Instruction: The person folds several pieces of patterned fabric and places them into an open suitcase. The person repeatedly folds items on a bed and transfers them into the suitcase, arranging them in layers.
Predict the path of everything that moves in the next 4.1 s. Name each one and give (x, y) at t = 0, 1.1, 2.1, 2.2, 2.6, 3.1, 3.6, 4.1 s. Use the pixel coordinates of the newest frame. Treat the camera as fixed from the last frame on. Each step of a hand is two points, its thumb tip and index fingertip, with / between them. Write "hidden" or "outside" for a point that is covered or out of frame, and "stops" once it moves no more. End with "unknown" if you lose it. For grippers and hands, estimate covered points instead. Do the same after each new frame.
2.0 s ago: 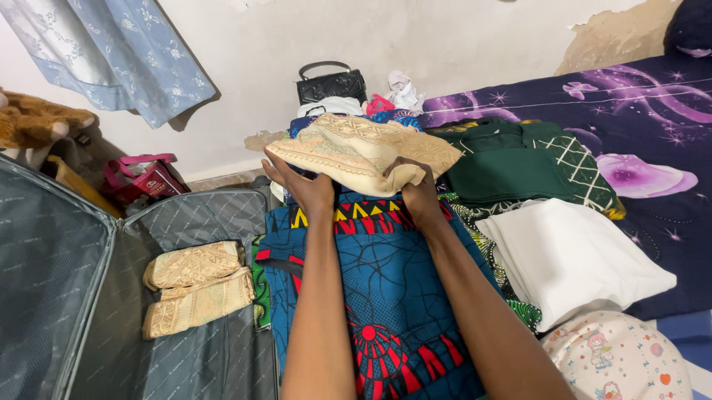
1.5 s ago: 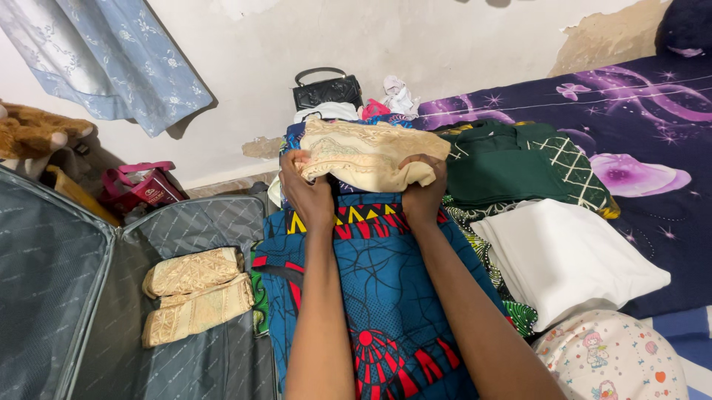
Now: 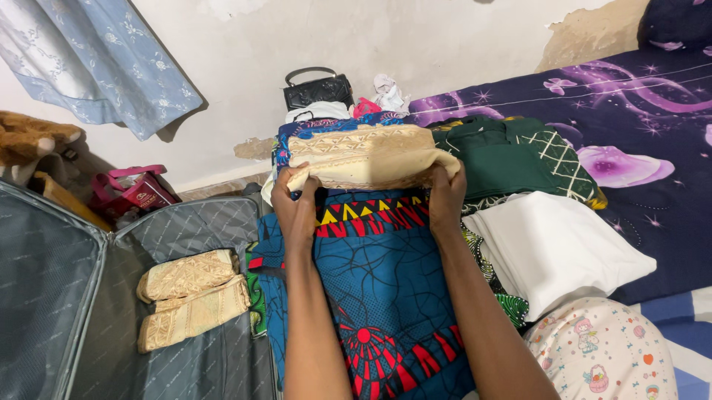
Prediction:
cream embroidered cloth: (369, 158) (363, 165) (361, 166) (364, 165) (368, 172) (361, 166) (359, 169) (351, 168)
left hand: (313, 180)/(312, 175) (354, 189)/(359, 164) (370, 196)/(366, 167) (370, 197)/(367, 163) (358, 190)/(350, 170) (347, 162)/(314, 163) (329, 182)/(309, 165) (301, 160)/(293, 169)
right hand: (436, 164)/(434, 155) (420, 165)/(436, 166) (404, 193)/(408, 160) (405, 194)/(409, 160) (399, 186)/(414, 153) (396, 165)/(414, 159) (400, 163)/(415, 159) (408, 146)/(420, 153)

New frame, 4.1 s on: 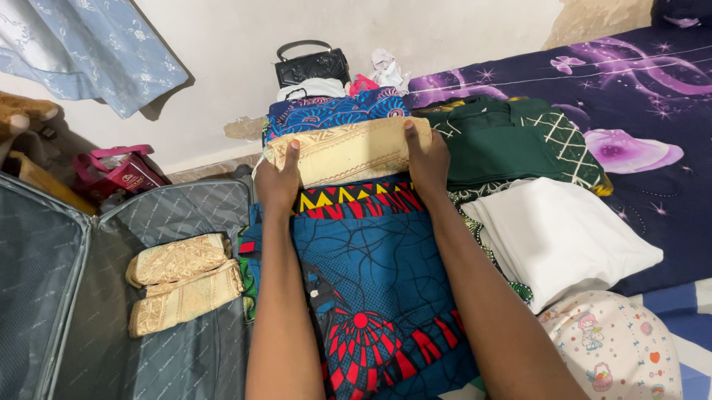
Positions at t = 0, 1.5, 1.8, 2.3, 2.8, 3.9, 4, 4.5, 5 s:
cream embroidered cloth: (348, 151) (371, 137) (357, 138) (308, 158) (138, 237) (195, 286) (198, 287) (195, 285) (197, 277)
left hand: (295, 142)/(287, 152) (292, 171)/(290, 137) (282, 159)/(286, 145) (225, 160)/(242, 145) (11, 257)/(61, 237) (152, 296)/(162, 293) (155, 295)/(165, 294) (156, 291)/(170, 298) (168, 285)/(161, 287)
right hand: (408, 127)/(419, 135) (464, 152)/(451, 117) (437, 141)/(426, 126) (403, 128)/(389, 118) (231, 178)/(228, 181) (232, 259)/(238, 264) (233, 260)/(236, 265) (224, 265)/(234, 259) (236, 265)/(250, 259)

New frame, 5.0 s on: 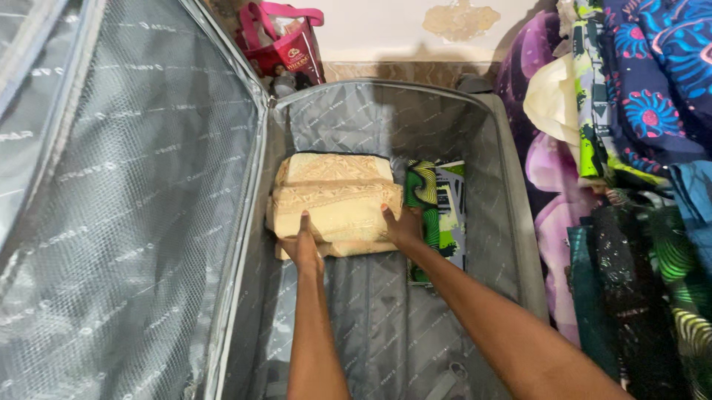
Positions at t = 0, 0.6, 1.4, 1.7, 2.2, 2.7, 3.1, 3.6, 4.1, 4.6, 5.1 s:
cream embroidered cloth: (337, 212) (334, 211) (336, 212) (334, 212) (319, 224) stops
navy cloth with blue and pink flowers: (679, 67) (679, 67) (679, 67) (679, 67) (679, 67) (679, 67) (679, 67) (679, 67) (681, 66) (676, 71) (656, 67)
left hand: (305, 213)/(290, 211) (334, 211)/(312, 194) (344, 207)/(315, 192) (344, 207)/(314, 193) (364, 239)/(332, 210) (407, 151)/(385, 123) outside outside outside outside outside
right hand: (382, 209)/(395, 204) (377, 209)/(387, 182) (353, 256)/(346, 198) (353, 256)/(347, 198) (381, 273)/(362, 222) (427, 225)/(429, 152) outside outside outside outside outside

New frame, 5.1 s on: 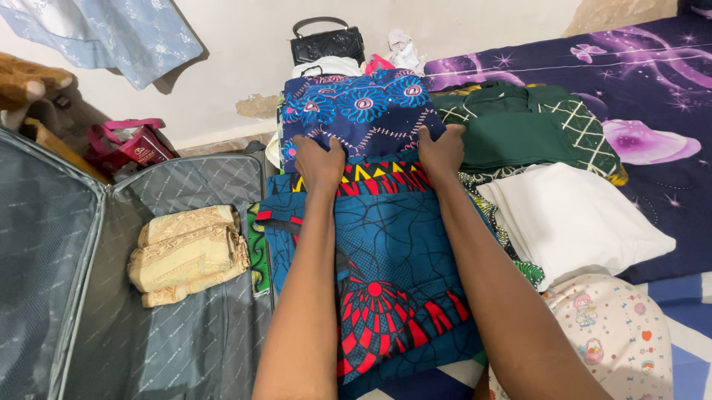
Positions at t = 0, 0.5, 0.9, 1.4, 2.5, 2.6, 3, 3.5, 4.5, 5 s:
navy cloth with blue and pink flowers: (362, 114) (360, 110) (357, 111) (364, 109) (363, 117) (363, 118) (363, 119) (368, 123) (379, 117) (387, 122)
left hand: (335, 138)/(306, 139) (321, 134)/(289, 105) (326, 155)/(317, 127) (313, 126)/(315, 120) (313, 130)/(298, 131) (314, 132)/(298, 131) (360, 159)/(370, 142) (355, 165)/(363, 135) (328, 144)/(316, 120) (346, 130)/(330, 118)
right hand: (422, 129)/(447, 129) (423, 121)/(424, 100) (424, 146)/(420, 121) (422, 119)/(426, 109) (417, 116)/(435, 101) (415, 118)/(434, 102) (413, 122)/(419, 117) (425, 156)/(422, 114) (428, 110)/(440, 101) (445, 103)/(457, 109)

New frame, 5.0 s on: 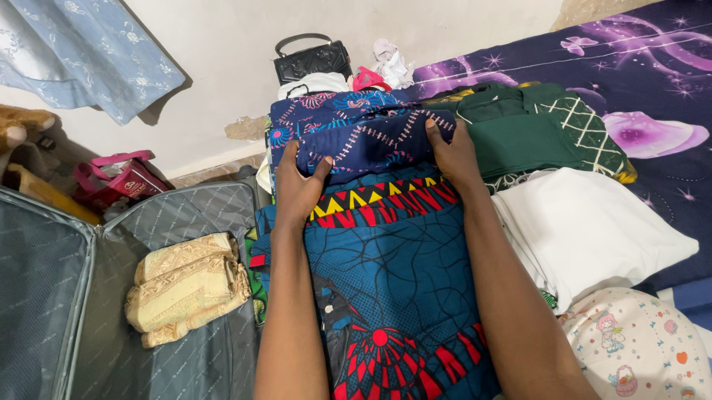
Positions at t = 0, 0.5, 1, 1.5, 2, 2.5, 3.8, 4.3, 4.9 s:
navy cloth with blue and pink flowers: (373, 142) (369, 143) (370, 143) (373, 141) (375, 137) (379, 134) (338, 151) (7, 317) (64, 372)
left hand: (329, 158)/(312, 147) (318, 147)/(291, 159) (315, 144)/(293, 160) (321, 144)/(296, 154) (327, 141)/(306, 158) (336, 152)/(314, 160) (282, 142)/(289, 138) (19, 274)/(45, 260) (20, 371)/(47, 370)
right hand: (428, 122)/(442, 125) (426, 120)/(431, 128) (424, 121)/(431, 148) (439, 112)/(432, 116) (436, 119)/(430, 111) (444, 118)/(444, 102) (439, 110)/(425, 105) (207, 184)/(210, 186) (167, 280)/(175, 283)

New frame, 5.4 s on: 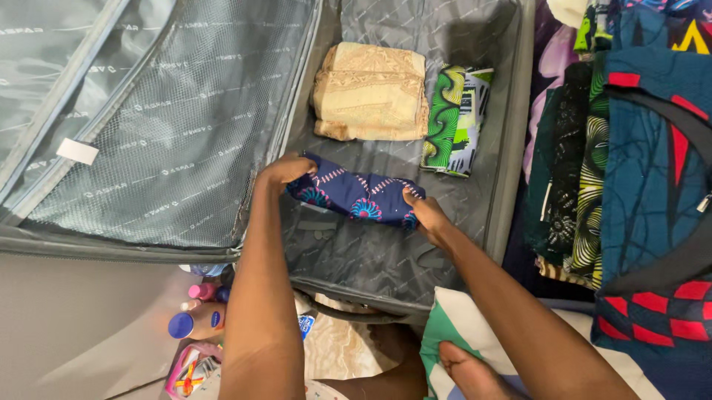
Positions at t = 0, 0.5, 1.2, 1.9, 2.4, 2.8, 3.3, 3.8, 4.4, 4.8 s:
navy cloth with blue and pink flowers: (356, 196) (343, 239) (336, 249) (327, 249) (334, 247) (314, 255) (362, 297) (362, 297) (362, 297) hidden
left hand: (312, 170)/(307, 168) (306, 214)/(302, 217) (323, 223)/(306, 210) (338, 232)/(301, 219) (348, 243)/(329, 227) (352, 242)/(339, 234) (386, 165)/(372, 156) (597, 90)/(566, 46) outside outside/(688, 26)
right hand: (406, 190)/(402, 200) (379, 233)/(386, 230) (366, 249)/(366, 225) (363, 270)/(352, 238) (363, 273)/(354, 243) (362, 263)/(352, 242) (419, 222)/(408, 198) outside outside outside

